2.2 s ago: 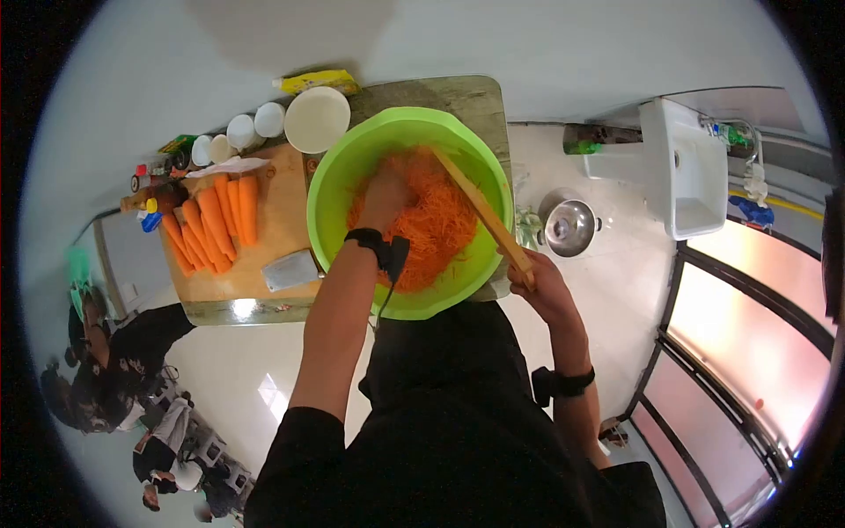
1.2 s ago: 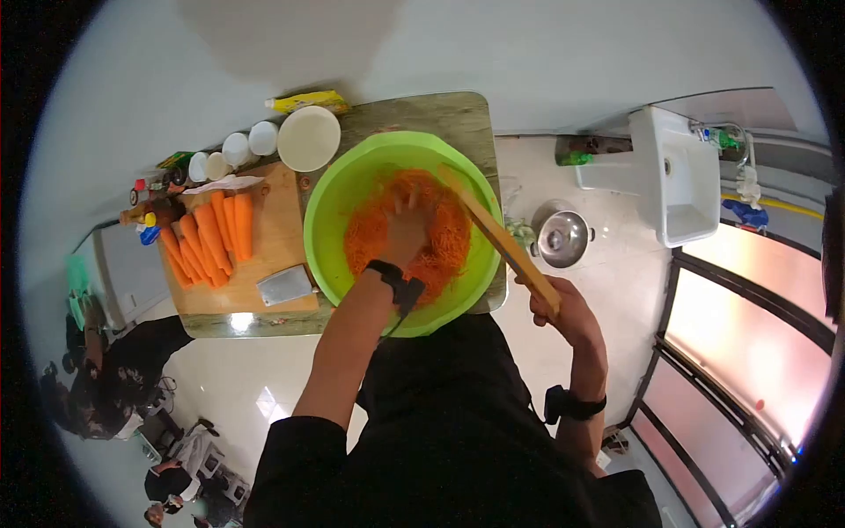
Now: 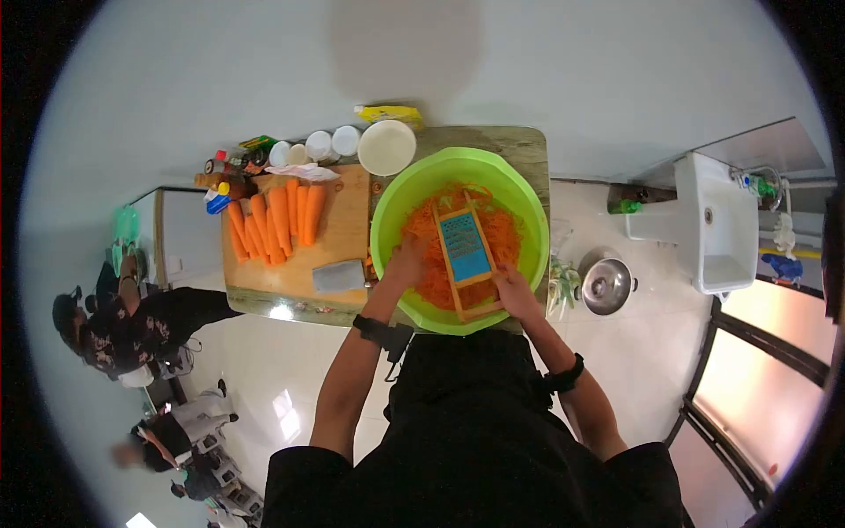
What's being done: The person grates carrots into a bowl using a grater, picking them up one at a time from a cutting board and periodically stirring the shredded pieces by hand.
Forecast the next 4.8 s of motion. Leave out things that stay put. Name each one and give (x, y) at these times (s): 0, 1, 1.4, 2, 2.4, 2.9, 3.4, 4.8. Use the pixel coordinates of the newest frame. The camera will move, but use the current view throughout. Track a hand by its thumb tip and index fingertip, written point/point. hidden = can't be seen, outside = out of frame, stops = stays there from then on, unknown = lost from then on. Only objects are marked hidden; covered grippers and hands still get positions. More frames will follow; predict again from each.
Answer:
large peeled carrot: (312, 215) (312, 215) (312, 215) (312, 215) (314, 206) (323, 209) (338, 213) (522, 262)
left hand: (423, 263)/(426, 233) (417, 258)/(419, 251) (431, 272)/(432, 268) (378, 234)/(378, 227) (327, 211)/(323, 206) (332, 215)/(318, 194) (339, 232)/(326, 227) (445, 274)/(439, 259)
right hand: (496, 272)/(497, 264) (504, 275)/(507, 273) (502, 278)/(503, 273) (501, 277)/(502, 273) (504, 275)/(504, 271) (501, 281)/(507, 276) (496, 282)/(497, 275) (523, 290)/(533, 273)

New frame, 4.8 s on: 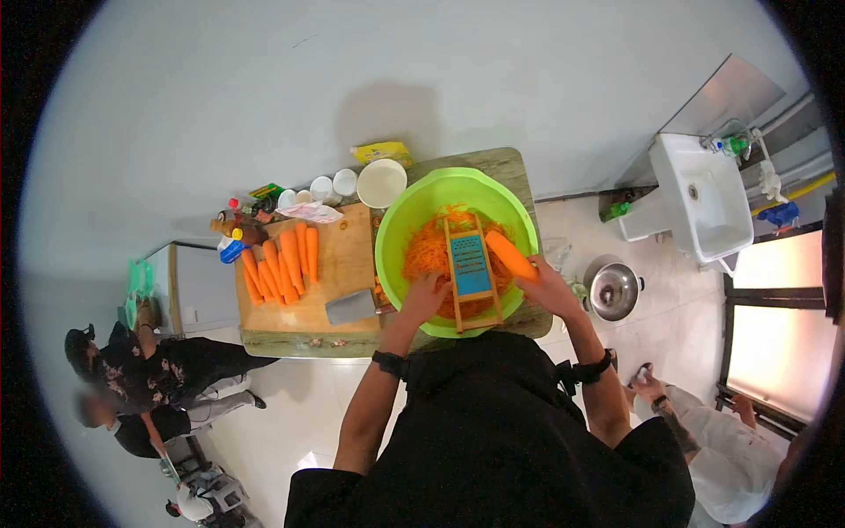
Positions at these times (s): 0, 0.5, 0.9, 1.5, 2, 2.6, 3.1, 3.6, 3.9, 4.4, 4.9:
large peeled carrot: (511, 256) (495, 248) (492, 254) (487, 255) (484, 252) (487, 305) (474, 320) (464, 298) (460, 299) (452, 253) (465, 300)
left hand: (446, 286)/(439, 275) (447, 293)/(440, 280) (447, 291)/(443, 282) (455, 284)/(446, 284) (472, 304)/(455, 282) (480, 313)/(452, 280) stops
right hand: (516, 280)/(524, 267) (497, 265)/(507, 244) (494, 268)/(503, 246) (491, 268)/(502, 247) (487, 266)/(500, 244) (503, 314)/(496, 290) (489, 323)/(491, 308) (478, 302)/(479, 280) (472, 303)/(471, 282) (463, 258)/(467, 237) (483, 306)/(484, 284)

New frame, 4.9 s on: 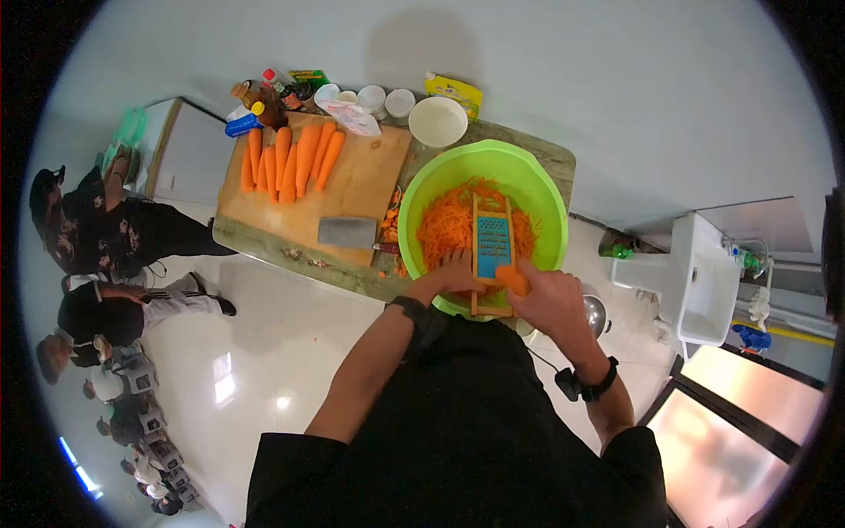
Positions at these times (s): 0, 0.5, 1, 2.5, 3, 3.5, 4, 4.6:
large peeled carrot: (515, 280) (491, 209) (510, 268) (492, 267) (485, 215) (491, 276) (479, 211) (497, 280)
left hand: (483, 293)/(468, 252) (481, 294)/(468, 248) (480, 295)/(470, 252) (485, 297)/(472, 254) (487, 297)/(491, 262) (488, 295)/(480, 255) (490, 292)/(492, 258) (485, 301)/(491, 264)
right hand: (514, 290)/(523, 269) (485, 219)/(493, 198) (505, 276)/(518, 261) (489, 284)/(491, 270) (486, 225)/(489, 221) (493, 286)/(488, 272) (476, 222)/(484, 217) (498, 291)/(499, 279)

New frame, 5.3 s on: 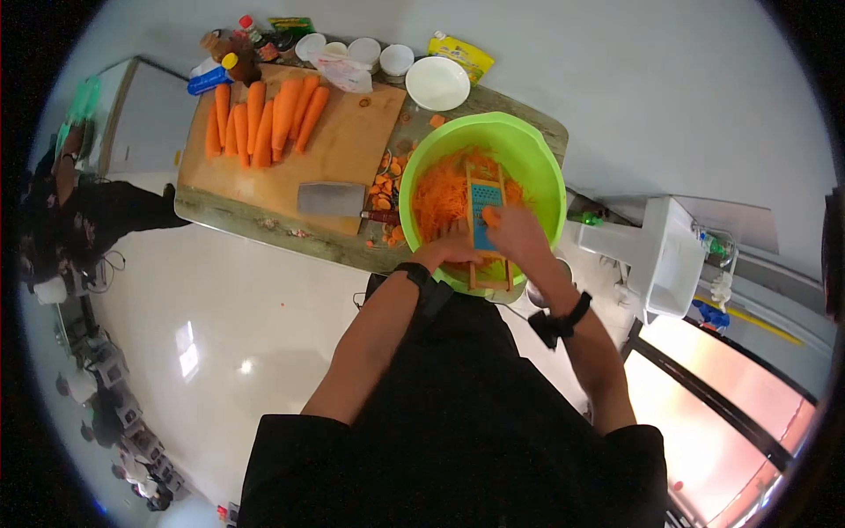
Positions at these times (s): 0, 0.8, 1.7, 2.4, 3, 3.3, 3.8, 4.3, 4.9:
large peeled carrot: (494, 218) (491, 212) (491, 212) (508, 260) (496, 257) (492, 215) (498, 267) (480, 190) (493, 253)
left hand: (478, 264)/(482, 236) (479, 262)/(480, 228) (477, 271)/(482, 243) (473, 271)/(481, 247) (480, 272)/(467, 231) (477, 270)/(483, 239) (476, 273)/(478, 251) (468, 267)/(467, 234) (470, 274)/(470, 251)
right hand: (494, 227)/(493, 221) (485, 221)/(488, 209) (487, 222)/(490, 208) (511, 277)/(514, 253) (498, 261)/(495, 252) (490, 216)/(500, 224) (503, 281)/(500, 254) (485, 202)/(483, 192) (493, 267)/(490, 238)

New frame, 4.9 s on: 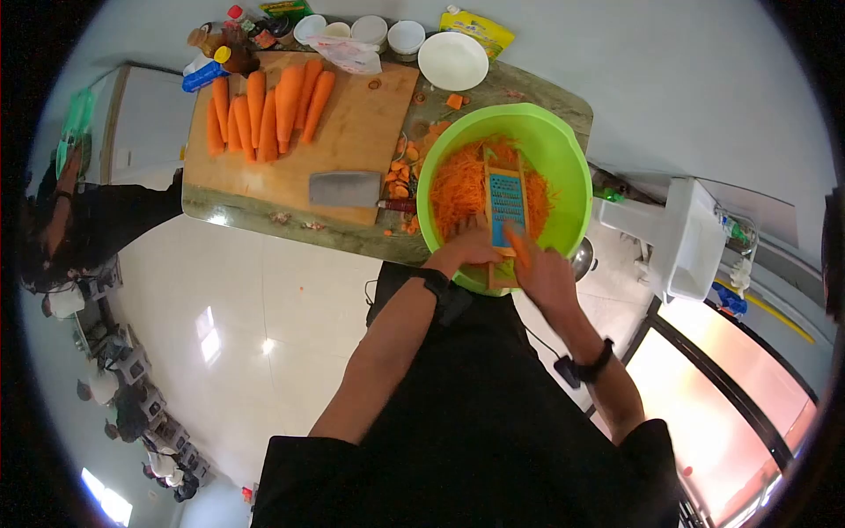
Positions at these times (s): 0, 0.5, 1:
large peeled carrot: (519, 247) (510, 191) (561, 234)
right hand: (519, 261)/(516, 231) (505, 197)/(508, 180) (585, 236)/(557, 237)

